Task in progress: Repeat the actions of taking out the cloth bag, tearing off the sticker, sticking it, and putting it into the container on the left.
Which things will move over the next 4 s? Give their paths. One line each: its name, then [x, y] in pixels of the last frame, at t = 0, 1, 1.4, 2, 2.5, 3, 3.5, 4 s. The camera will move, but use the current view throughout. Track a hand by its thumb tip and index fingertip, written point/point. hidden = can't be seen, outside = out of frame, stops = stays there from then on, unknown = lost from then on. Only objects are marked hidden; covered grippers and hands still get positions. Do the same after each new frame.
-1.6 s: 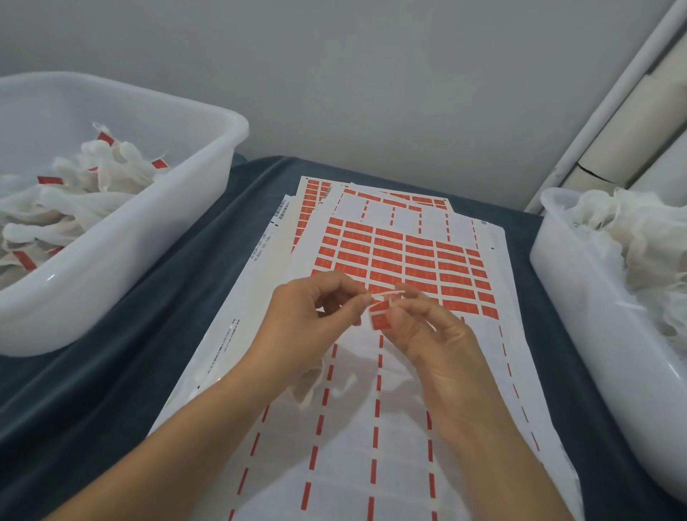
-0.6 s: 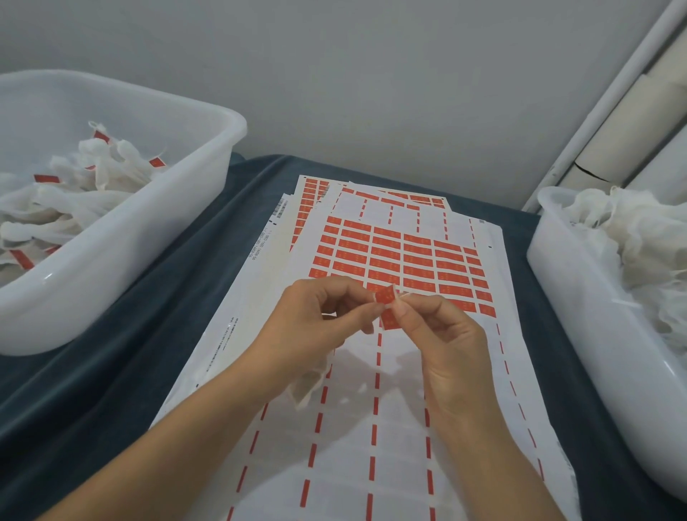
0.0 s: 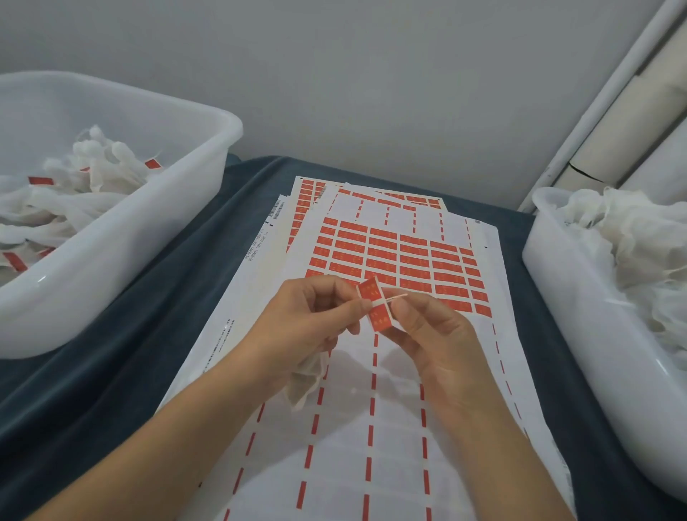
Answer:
small white drawstring cloth bag: [306, 378] hidden hidden [323, 372] [329, 378] [328, 380] [326, 368] [308, 335]
red sticker label: [375, 304] [384, 308] [387, 317] [385, 296] [389, 300] [386, 301] [376, 295] [336, 231]
left hand: [378, 300]/[376, 312] [395, 305]/[386, 271] [384, 312]/[381, 291] [377, 292]/[391, 286] [385, 298]/[400, 289] [374, 299]/[389, 303] [366, 289]/[379, 291] [333, 214]/[348, 233]
right hand: [395, 299]/[383, 278] [398, 301]/[384, 301] [392, 302]/[395, 301] [394, 307]/[382, 289] [397, 310]/[389, 288] [383, 312]/[381, 302] [382, 308]/[393, 264] [402, 295]/[393, 271]

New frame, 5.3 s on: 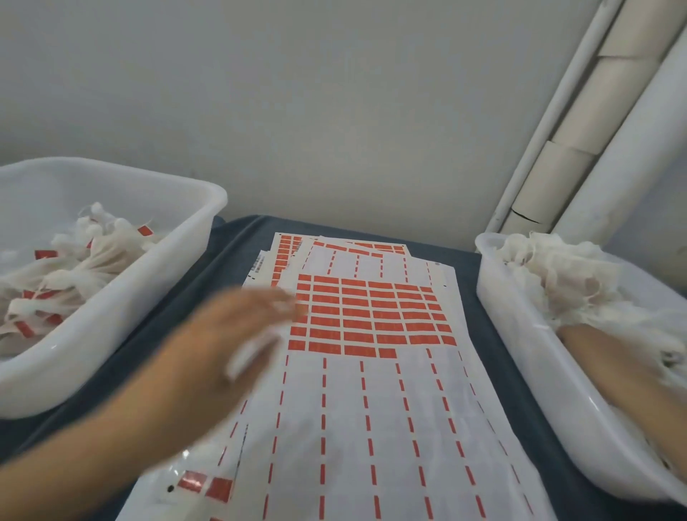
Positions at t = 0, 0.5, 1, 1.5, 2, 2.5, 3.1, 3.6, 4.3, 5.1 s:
small white drawstring cloth bag: hidden hidden hidden [451, 273] [339, 348] [342, 355] [342, 374] [331, 364] [298, 319] [365, 378]
white sheet with rows of red stickers: [362, 378] [329, 366] [330, 360] stops

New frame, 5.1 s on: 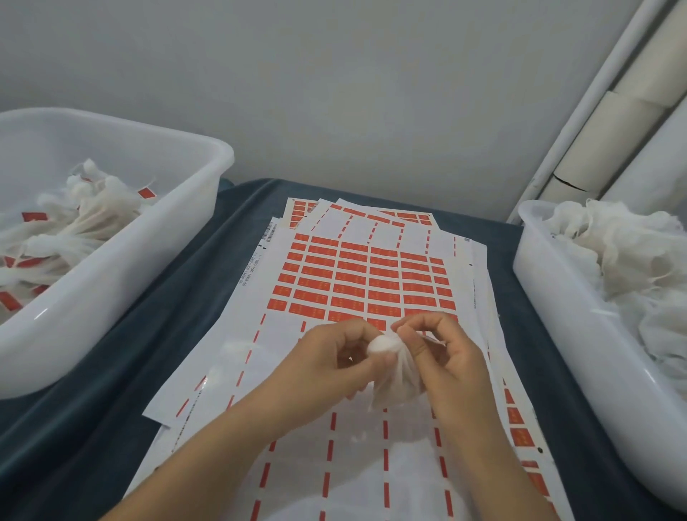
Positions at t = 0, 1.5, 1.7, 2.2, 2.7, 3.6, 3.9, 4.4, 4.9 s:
small white drawstring cloth bag: [393, 368] [386, 360] [382, 363] [387, 372] [393, 351] [387, 374] [384, 379] hidden hidden
left hand: [399, 353]/[398, 349] [381, 343]/[393, 333] [379, 361]/[404, 346] [383, 332]/[379, 309] [403, 348]/[393, 330] [344, 312]/[341, 320] [342, 297]/[342, 309] [272, 287]/[244, 270] [281, 298]/[271, 296]
right hand: [400, 332]/[397, 323] [388, 345]/[371, 327] [391, 348]/[370, 329] [393, 343]/[366, 340] [391, 335]/[373, 322] [380, 350]/[363, 330] [376, 352]/[361, 322] [338, 371]/[349, 319] [355, 365]/[369, 318]

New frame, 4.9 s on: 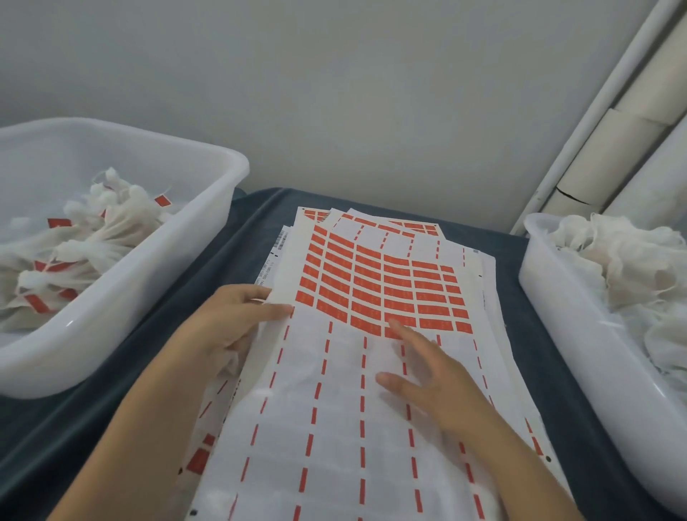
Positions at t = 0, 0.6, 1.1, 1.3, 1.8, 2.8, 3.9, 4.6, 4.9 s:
small white drawstring cloth bag: hidden hidden hidden hidden hidden [343, 404] [347, 363] [342, 391] [341, 386]
red sticker label: hidden [340, 303] [345, 306] [347, 302] [399, 279] [428, 293] [409, 340] [403, 343] [398, 348]
white sheet with rows of red stickers: [368, 357] [387, 349] [394, 347] [393, 346] [389, 360] [399, 363] stops
left hand: [296, 305]/[286, 303] [328, 301]/[330, 303] [328, 305]/[332, 300] [330, 303]/[334, 300] [310, 292]/[286, 291] [397, 327]/[393, 316] [385, 329]/[385, 340] [387, 327]/[396, 343] [399, 341]/[397, 349]
right hand: [368, 372]/[381, 326] [328, 312]/[330, 296] [344, 313]/[336, 298] [346, 305]/[340, 295] [397, 306]/[390, 289] [395, 359]/[416, 305] [419, 341]/[405, 313] [413, 345]/[397, 338] [403, 348]/[397, 342]

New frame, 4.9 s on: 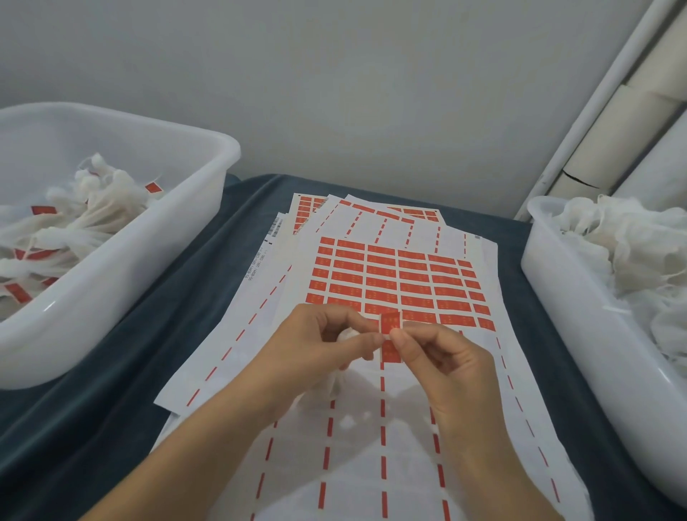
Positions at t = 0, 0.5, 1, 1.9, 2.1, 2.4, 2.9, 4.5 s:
small white drawstring cloth bag: [331, 376] [328, 386] [328, 384] [330, 379] [324, 387] [341, 338] hidden [355, 403]
left hand: [391, 329]/[390, 338] [390, 334]/[384, 352] [384, 329]/[379, 344] [395, 340]/[390, 349] [392, 328]/[401, 337] [402, 327]/[393, 291] [393, 350]/[400, 328] [392, 329]/[398, 340]
right hand: [396, 336]/[389, 330] [395, 342]/[396, 330] [394, 330]/[382, 317] [406, 348]/[399, 343] [416, 333]/[407, 329] [413, 331]/[400, 334] [404, 339]/[405, 332] [401, 343]/[405, 327]

